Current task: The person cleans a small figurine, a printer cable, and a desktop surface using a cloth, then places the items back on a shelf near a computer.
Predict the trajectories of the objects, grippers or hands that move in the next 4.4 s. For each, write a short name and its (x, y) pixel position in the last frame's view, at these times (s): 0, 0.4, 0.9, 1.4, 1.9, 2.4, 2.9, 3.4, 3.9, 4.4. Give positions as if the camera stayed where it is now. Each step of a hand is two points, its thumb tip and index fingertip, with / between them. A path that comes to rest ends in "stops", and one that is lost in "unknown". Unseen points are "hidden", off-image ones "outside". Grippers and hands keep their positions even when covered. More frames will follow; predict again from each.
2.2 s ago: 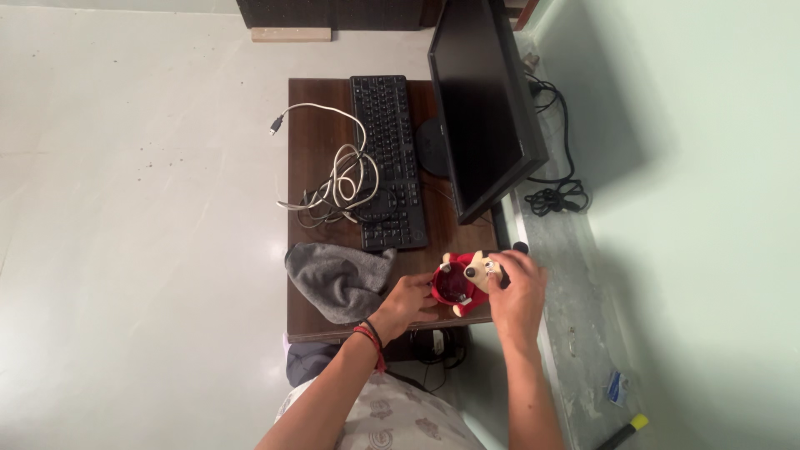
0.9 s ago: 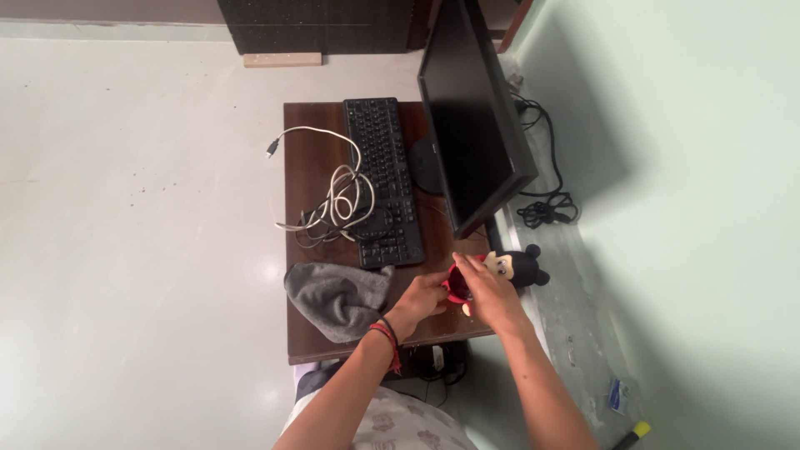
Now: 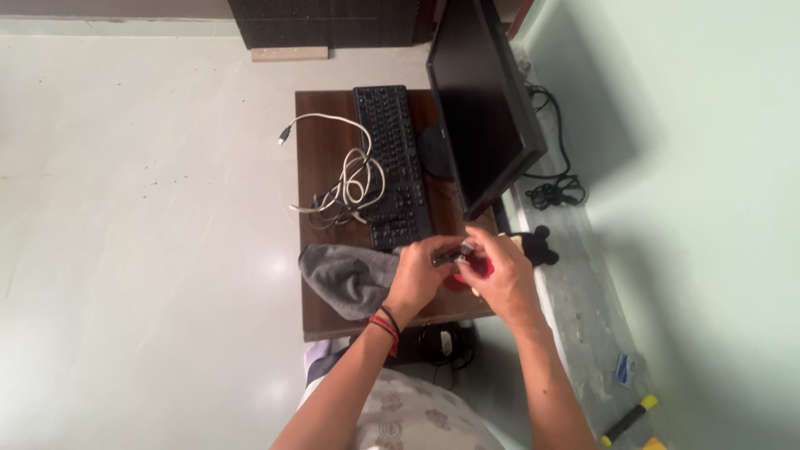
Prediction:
small dark metal stapler: (451, 255) (455, 261) (483, 252) (481, 251) (474, 251) (473, 241) stops
small blue and white eraser: (624, 369) (624, 369) (624, 369) (624, 369) (624, 369) (624, 369) (624, 369) (626, 361) (628, 355) (566, 313)
left hand: (456, 266)/(460, 239) (458, 270)/(458, 249) (438, 280)/(448, 264) (421, 282)/(430, 266) (413, 272)/(423, 261) (425, 267)/(439, 257) (485, 300)/(494, 295) (565, 331)/(577, 328) (572, 323)/(581, 318) (529, 302)/(532, 291)
right hand: (461, 262)/(469, 229) (461, 266)/(469, 242) (481, 265)/(479, 237) (484, 263)/(478, 237) (484, 265)/(477, 238) (458, 275)/(457, 256) (496, 307)/(500, 290) (609, 354)/(621, 343) (607, 356)/(635, 347) (548, 313)/(562, 299)

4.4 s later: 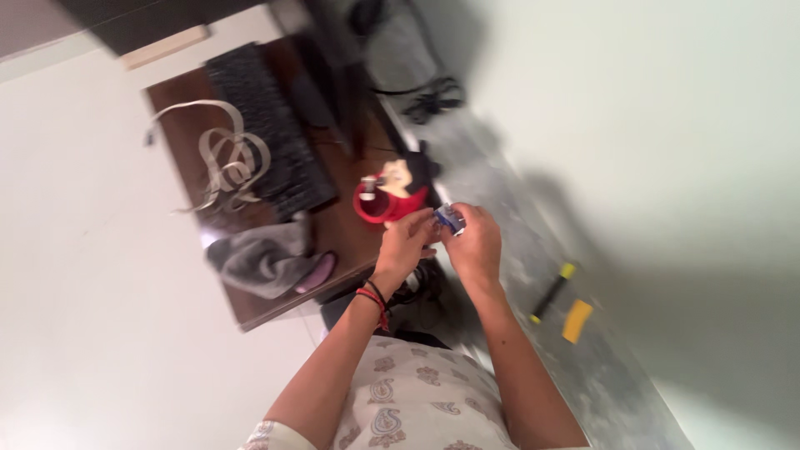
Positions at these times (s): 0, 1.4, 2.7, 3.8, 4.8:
small blue and white eraser: (450, 220) hidden (300, 227) (296, 235) hidden
grey cleaning cloth: (266, 259) (284, 241) (325, 261) (316, 257) (322, 264)
left hand: (428, 223)/(431, 210) (255, 211)/(270, 203) (306, 204)/(318, 213) (301, 210)/(316, 214) (296, 218)/(312, 216)
right hand: (445, 225)/(452, 208) (260, 228)/(268, 227) (332, 200)/(330, 205) (306, 216)/(310, 202) (304, 228)/(308, 207)

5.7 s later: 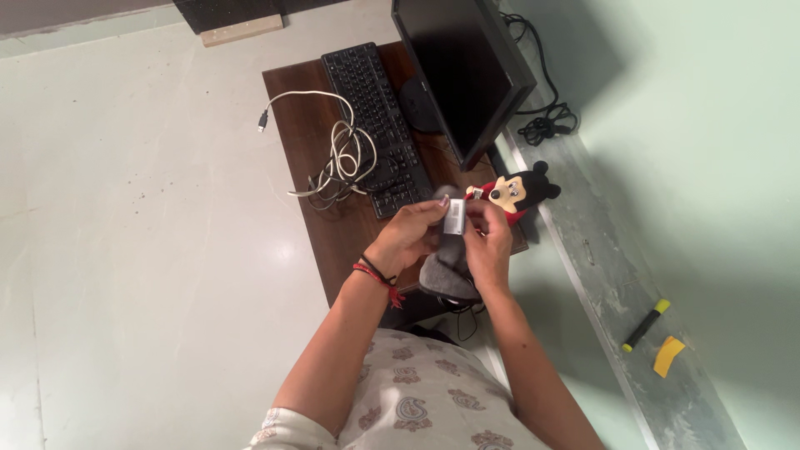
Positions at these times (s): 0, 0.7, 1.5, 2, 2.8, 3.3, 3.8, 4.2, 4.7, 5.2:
small blue and white eraser: (455, 216) (482, 202) (482, 222) (481, 218) (479, 212) (479, 212) (479, 212) hidden hidden hidden
grey cleaning cloth: (446, 265) (431, 249) (433, 243) (442, 241) (526, 260) (540, 261) (535, 261) (517, 258) (457, 256) (437, 269)
small metal safety pin: (589, 252) (589, 252) (589, 252) (589, 252) (589, 252) (592, 239) (570, 241) (550, 242) (484, 229) (466, 228)
left hand: (443, 202)/(454, 209) (447, 205)/(452, 206) (446, 198)/(453, 201) (461, 196)/(465, 197) (557, 225)/(561, 229) (561, 222)/(570, 222) (550, 221)/(559, 210) (532, 215)/(527, 197) (478, 219)/(477, 216) (460, 229)/(464, 226)
right hand: (461, 216)/(466, 208) (485, 209)/(487, 201) (482, 222)/(481, 212) (483, 226)/(477, 216) (589, 243)/(593, 238) (596, 248)/(597, 248) (588, 243)/(592, 247) (559, 231)/(556, 232) (485, 235)/(486, 234) (469, 234)/(469, 233)

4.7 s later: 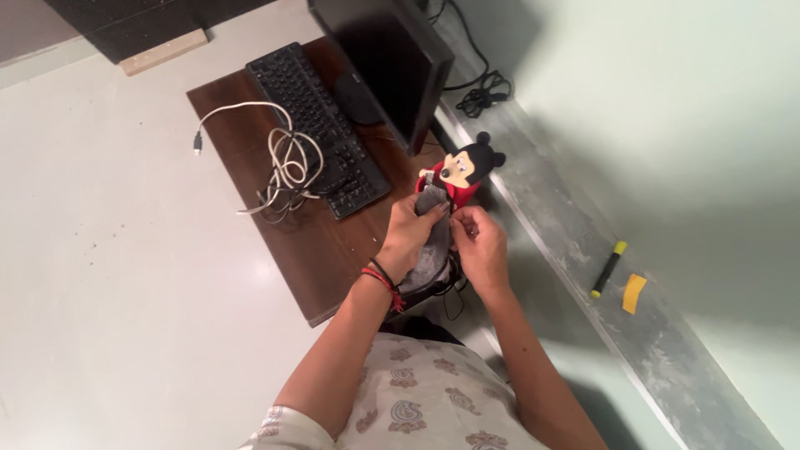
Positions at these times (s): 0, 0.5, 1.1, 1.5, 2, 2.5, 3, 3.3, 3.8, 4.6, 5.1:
grey cleaning cloth: (430, 246) (413, 262) (405, 260) (405, 267) (409, 264) (407, 263) (397, 255) (399, 252) (400, 253) (409, 250) (445, 249)
small metal safety pin: (450, 215) (433, 217) (425, 216) (430, 212) (432, 214) (433, 218) (442, 204) (437, 213) (435, 217) hidden hidden
left hand: (443, 206)/(443, 203) (428, 219)/(431, 215) (416, 216)/(419, 213) (423, 226)/(425, 224) (431, 231)/(433, 231) (423, 222)/(425, 224) (405, 207)/(407, 210) (407, 203)/(411, 207) (406, 205)/(410, 207) (419, 202)/(421, 206) (467, 207)/(466, 208)
right hand: (452, 221)/(453, 219) (437, 222)/(437, 221) (426, 226)/(427, 219) (435, 215)/(433, 208) (440, 210)/(434, 206) (442, 210)/(439, 206) (449, 206)/(448, 202) (443, 209)/(445, 206) (432, 216)/(439, 212) (442, 216)/(446, 214) (480, 212)/(481, 207)

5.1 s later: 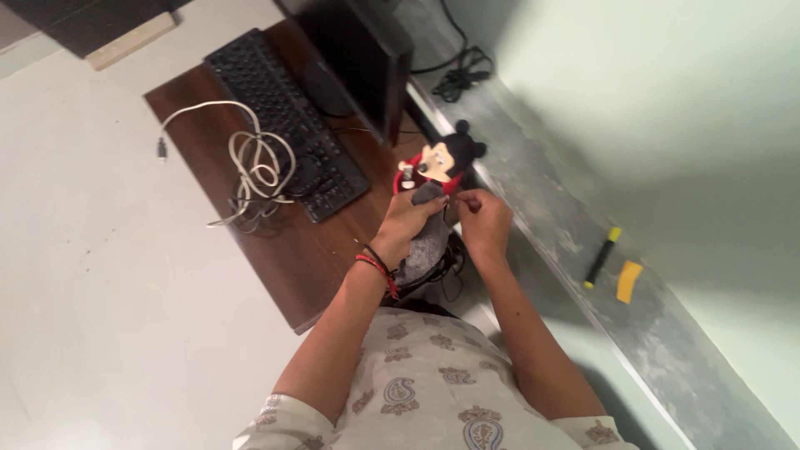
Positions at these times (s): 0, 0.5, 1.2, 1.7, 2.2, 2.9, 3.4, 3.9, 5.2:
grey cleaning cloth: (425, 243) (475, 240) (504, 243) (480, 235) (424, 244) (373, 254) (374, 259) (379, 255) (367, 249)
black and yellow highlighter: (602, 257) (602, 257) (604, 236) (541, 224) (461, 238) (403, 223) (393, 229) (392, 223) (348, 209)
left hand: (444, 198)/(445, 199) (498, 202)/(497, 207) (532, 205)/(529, 210) (502, 194)/(495, 180) (441, 199)/(444, 187) (368, 187)/(377, 189) (390, 204)/(400, 201) (367, 195)/(386, 188) (329, 175)/(345, 167)
right hand: (460, 201)/(461, 195) (541, 211)/(545, 205) (589, 235)/(604, 237) (530, 214)/(534, 205) (449, 223)/(452, 213) (410, 222)/(410, 206) (404, 225)/(402, 211) (404, 219)/(396, 208) (390, 238)/(390, 221)

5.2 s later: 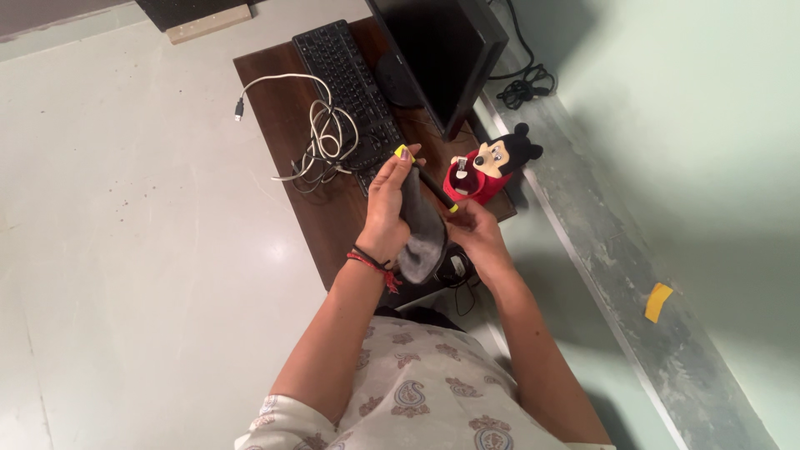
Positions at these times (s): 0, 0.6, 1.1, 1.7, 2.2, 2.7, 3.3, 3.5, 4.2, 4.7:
grey cleaning cloth: (421, 230) (452, 237) (440, 222) (435, 243) (444, 247) (453, 247) (444, 248) (445, 249) (454, 250) (459, 267)
black and yellow highlighter: (428, 180) (407, 170) (434, 178) (434, 172) (440, 181) (430, 174) (418, 179) (425, 178) (436, 182) (428, 182)
left hand: (402, 153)/(417, 149) (388, 155)/(401, 149) (435, 180)/(438, 172) (439, 170)/(430, 175) (439, 165)/(453, 162) (420, 154)/(428, 148) (410, 148)/(405, 154) (417, 154)/(422, 153) (446, 186)/(438, 167) (430, 169)/(432, 167)
right hand: (443, 225)/(445, 209) (493, 221)/(461, 207) (464, 202)/(454, 185) (451, 196)/(437, 191) (470, 200)/(448, 198) (469, 204)/(451, 202) (456, 201)/(441, 204) (457, 200)/(445, 207) (471, 196)/(457, 188) (450, 211)/(446, 205)

